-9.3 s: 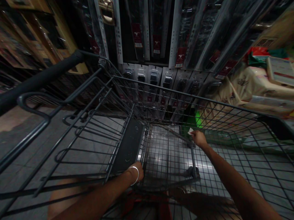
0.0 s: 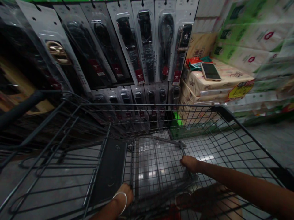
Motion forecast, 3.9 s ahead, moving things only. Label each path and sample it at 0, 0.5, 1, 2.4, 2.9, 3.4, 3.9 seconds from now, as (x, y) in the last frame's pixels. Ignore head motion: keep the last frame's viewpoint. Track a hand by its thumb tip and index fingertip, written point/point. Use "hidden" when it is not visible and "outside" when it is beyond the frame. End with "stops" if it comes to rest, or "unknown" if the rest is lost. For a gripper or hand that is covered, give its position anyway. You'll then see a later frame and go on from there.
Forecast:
small white wipe: hidden (180, 151) (178, 144) (181, 147) (181, 142) (180, 138) (183, 149)
left hand: (127, 203)/(129, 206) (129, 196)/(132, 193) (166, 160)/(167, 154) (167, 157)/(167, 157) (167, 158)/(166, 157) unknown
right hand: (189, 168)/(184, 166) (186, 156)/(181, 156) (184, 148)/(180, 148) (186, 151)/(183, 151) (189, 159)/(185, 160) (185, 141)/(181, 140) (185, 150)/(183, 152)

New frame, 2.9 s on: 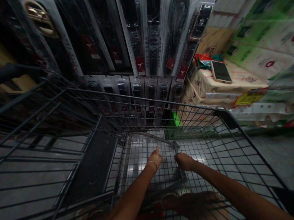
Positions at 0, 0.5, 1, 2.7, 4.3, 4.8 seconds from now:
small white wipe: (175, 145) (175, 140) (176, 152) (168, 142) (175, 153) (176, 148)
right hand: (181, 164)/(177, 164) (180, 144)/(177, 142) (179, 154)/(176, 155) (172, 145)/(170, 144) (178, 157)/(175, 158) (181, 150)/(177, 150)

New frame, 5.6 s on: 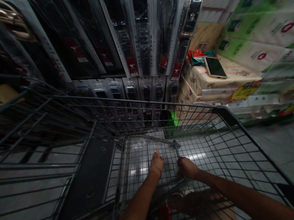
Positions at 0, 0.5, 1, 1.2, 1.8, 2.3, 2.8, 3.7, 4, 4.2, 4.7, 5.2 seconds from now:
small white wipe: (168, 153) (162, 156) (165, 162) (163, 150) (161, 170) (159, 150) (158, 159) (155, 165) (156, 170) (157, 156) (155, 159) (148, 152)
left hand: (159, 160)/(160, 159) (151, 166)/(159, 157) (144, 169)/(147, 158) (146, 172)/(148, 159) (147, 173)/(149, 158) stops
right hand: (183, 168)/(179, 169) (167, 157)/(164, 157) (168, 164)/(164, 162) (165, 152)/(163, 151) (165, 171)/(161, 170) (159, 151)/(156, 150) (161, 160)/(159, 164) (159, 167)/(155, 168) (161, 171)/(155, 173) (158, 156)/(153, 157) (158, 161)/(153, 162) (152, 153)/(147, 153)

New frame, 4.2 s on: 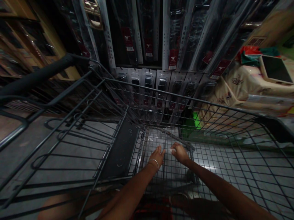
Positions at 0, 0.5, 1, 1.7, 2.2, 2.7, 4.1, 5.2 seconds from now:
small white wipe: (173, 150) (171, 152) (164, 144) (166, 149) (166, 152) (166, 156) hidden hidden
left hand: (162, 164)/(165, 150) (162, 163)/(165, 150) (162, 164)/(165, 150) (162, 163)/(165, 150) (162, 163)/(165, 150) (162, 161)/(165, 150) (164, 162)/(166, 150) (152, 159)/(156, 148)
right hand: (174, 151)/(169, 150) (173, 155)/(168, 154) (168, 146)/(164, 145) (172, 149)/(168, 149) (181, 168)/(179, 171) (171, 161)/(167, 162) (190, 163)/(188, 166) (179, 155)/(175, 158)

